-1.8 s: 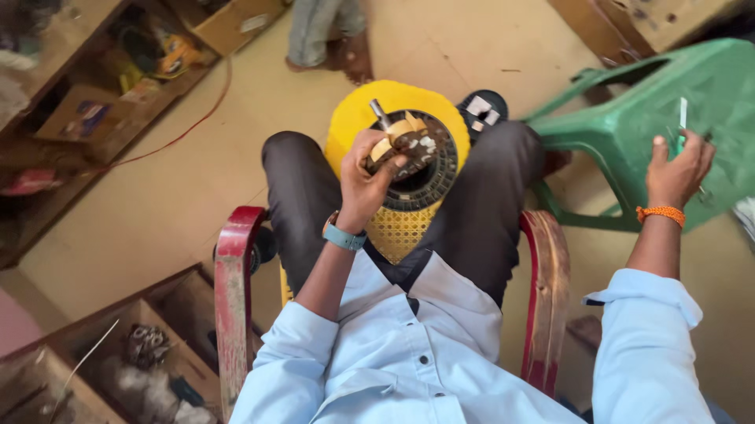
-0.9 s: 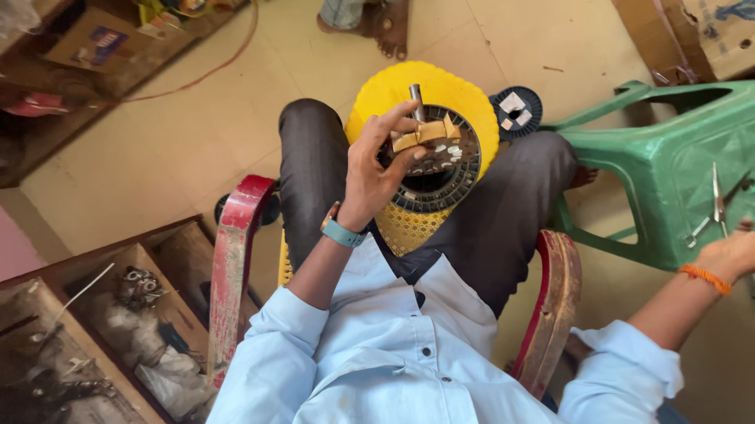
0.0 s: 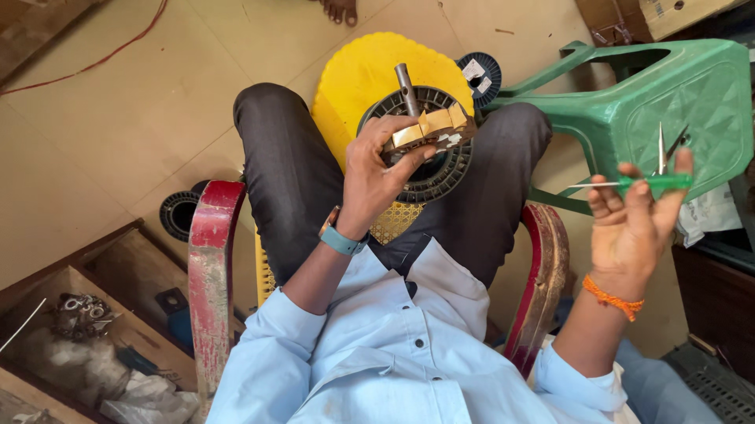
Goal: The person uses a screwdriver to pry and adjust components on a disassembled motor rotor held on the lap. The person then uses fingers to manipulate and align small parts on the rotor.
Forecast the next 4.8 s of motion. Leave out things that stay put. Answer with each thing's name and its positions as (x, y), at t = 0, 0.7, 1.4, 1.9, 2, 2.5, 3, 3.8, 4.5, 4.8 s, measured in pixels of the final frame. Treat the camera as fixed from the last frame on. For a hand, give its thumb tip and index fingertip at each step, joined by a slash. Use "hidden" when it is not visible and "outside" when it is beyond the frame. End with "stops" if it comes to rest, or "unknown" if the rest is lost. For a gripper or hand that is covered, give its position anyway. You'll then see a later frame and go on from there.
metal motor rotor with shaft and tan paper strips: (427, 130) (460, 131) (459, 134) (459, 130) (459, 128) (461, 125) stops
green-handled screwdriver: (635, 184) (556, 126) (531, 129) (530, 111) (531, 99) (516, 117) (505, 122) (489, 138) (556, 109) (570, 96)
left hand: (436, 158)/(422, 130) (464, 151)/(450, 128) (469, 151)/(455, 127) (468, 148)/(454, 123) (468, 146)/(454, 124) (469, 144)/(453, 116) (469, 141)/(454, 114) (467, 138)/(450, 109) (470, 139)/(456, 115) (470, 142)/(455, 115)
right hand: (647, 190)/(688, 164) (527, 141)/(624, 82) (511, 142)/(566, 92) (508, 116)/(559, 72) (509, 99)/(558, 54) (504, 107)/(541, 74) (492, 117)/(522, 82) (468, 135)/(484, 118) (555, 119)/(574, 87) (580, 95)/(599, 63)

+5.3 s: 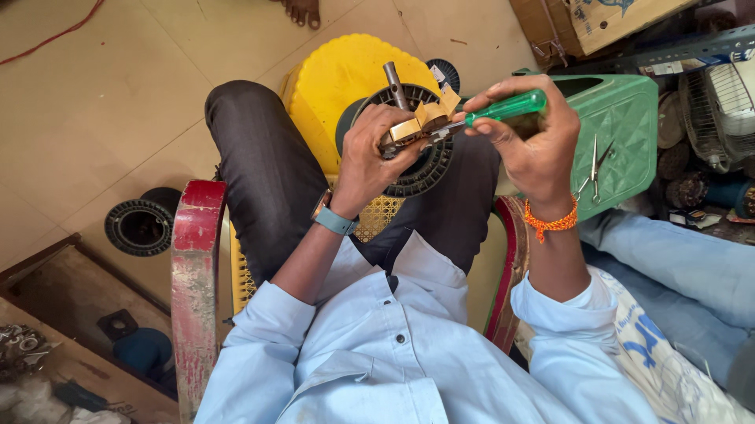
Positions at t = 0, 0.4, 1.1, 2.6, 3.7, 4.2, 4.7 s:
metal motor rotor with shaft and tan paper strips: (419, 127) (415, 130) (417, 131) (418, 147) (418, 150) (410, 144) (399, 142)
green-handled screwdriver: (487, 114) (455, 111) (460, 118) (518, 151) (507, 187) stops
left hand: (423, 144)/(411, 121) (421, 147)/(409, 119) (422, 147)/(409, 124) (421, 161)/(412, 141) (407, 170)/(410, 135) (398, 160)/(393, 122) (391, 150)/(386, 126)
right hand: (476, 119)/(495, 95) (437, 113)/(455, 98) (443, 118)/(458, 99) (525, 150)/(530, 133) (512, 185)/(517, 175) (510, 185)/(511, 175) (510, 187)/(509, 178)

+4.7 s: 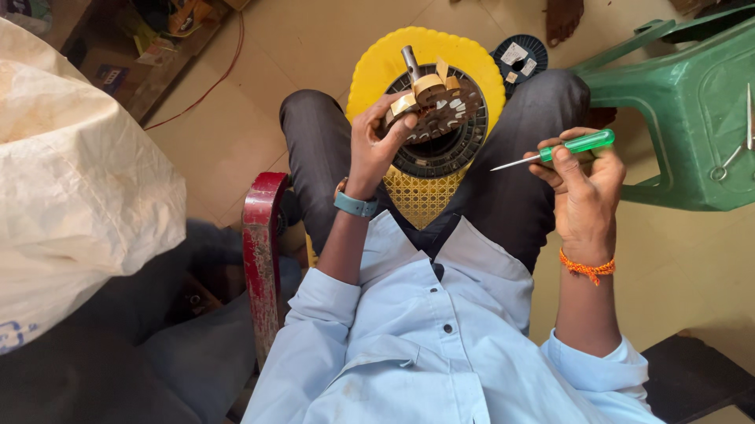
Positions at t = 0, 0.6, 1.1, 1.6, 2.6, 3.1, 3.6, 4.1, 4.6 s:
metal motor rotor with shaft and tan paper strips: (427, 110) (434, 111) (430, 108) (430, 108) (430, 112) (426, 109) (431, 98) (439, 90) (437, 93)
green-handled screwdriver: (554, 151) (537, 153) (543, 153) (539, 155) (530, 159) (527, 159) (528, 149) (530, 149) (510, 158)
left hand: (416, 118)/(413, 95) (428, 127)/(416, 100) (419, 137)/(382, 98) (412, 137)/(406, 119) (420, 138)/(379, 99) (424, 127)/(414, 95) (426, 124)/(414, 86) (436, 114)/(425, 78) (447, 111)/(428, 82)
right hand: (560, 146)/(565, 136) (543, 148)/(548, 137) (547, 148)/(551, 135) (544, 150)/(549, 137) (534, 153)/(538, 140) (533, 154)/(536, 140) (532, 146)/(535, 133) (536, 144)/(538, 132) (515, 152)/(517, 140)

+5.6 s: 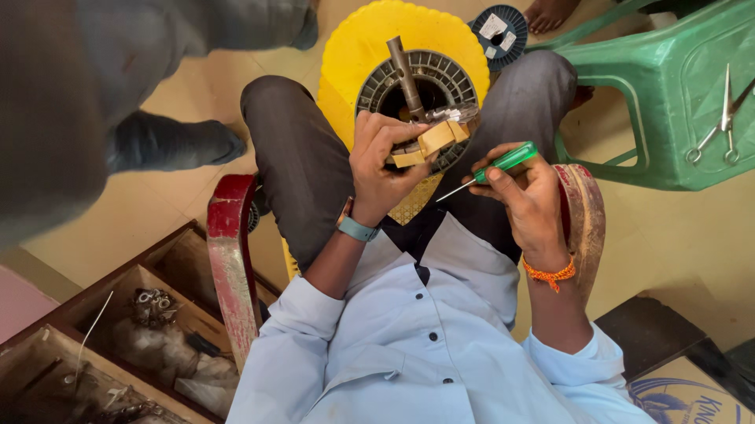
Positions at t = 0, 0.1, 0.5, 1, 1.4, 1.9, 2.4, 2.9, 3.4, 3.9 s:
green-handled screwdriver: (487, 173) (488, 174) (504, 170) (529, 169) (493, 173) (486, 176) (565, 182) (678, 170) (517, 111) (503, 108)
left hand: (429, 153)/(420, 129) (430, 159)/(421, 133) (435, 166)/(419, 143) (440, 173)/(420, 145) (440, 168)/(419, 143) (446, 168)/(423, 142) (443, 167)/(425, 134) (443, 162)/(426, 132) (437, 158)/(419, 136) (440, 161)/(419, 137)
right hand: (491, 169)/(492, 156) (492, 170)/(492, 157) (514, 166)/(517, 151) (483, 186)/(497, 145) (451, 169)/(457, 148) (455, 159)/(457, 136) (567, 175)/(565, 159) (670, 174)/(732, 135) (503, 121)/(553, 78) (488, 117)/(529, 92)

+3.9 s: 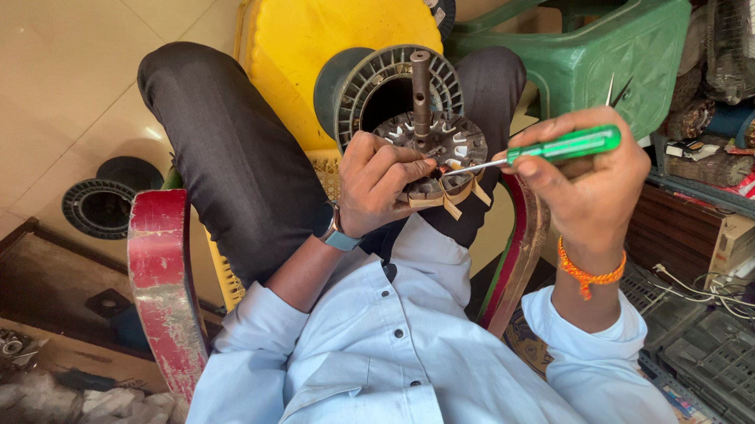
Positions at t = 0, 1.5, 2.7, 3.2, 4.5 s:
green-handled screwdriver: (531, 154) (530, 191) (505, 219) (503, 180) (526, 156)
right hand: (522, 165)/(550, 140) (529, 197)/(563, 176) (489, 218)/(526, 210) (485, 186)/(507, 158) (537, 156)/(526, 137)

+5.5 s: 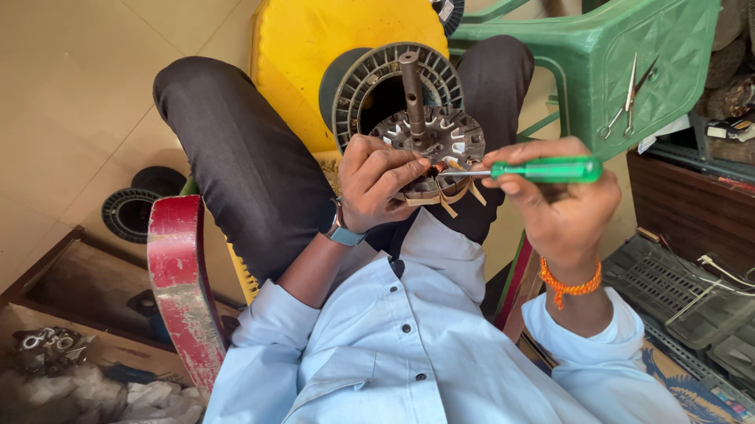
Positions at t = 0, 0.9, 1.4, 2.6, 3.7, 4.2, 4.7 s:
metal motor rotor with shaft and tan paper strips: (428, 152) (426, 152) (416, 132) (416, 91) (399, 79) (392, 79) (357, 85)
green-handled screwdriver: (517, 172) (547, 165) (549, 107) hidden (529, 98) (561, 135) (571, 150)
left hand: (433, 179)/(423, 159) (425, 183)/(419, 161) (413, 151)/(400, 130) (396, 105)/(372, 71) (387, 35)/(375, 12) (353, 58)/(354, 30) (329, 129)/(317, 111)
right hand: (504, 177)/(517, 159) (561, 182)/(552, 158) (563, 43)/(545, 50) unknown

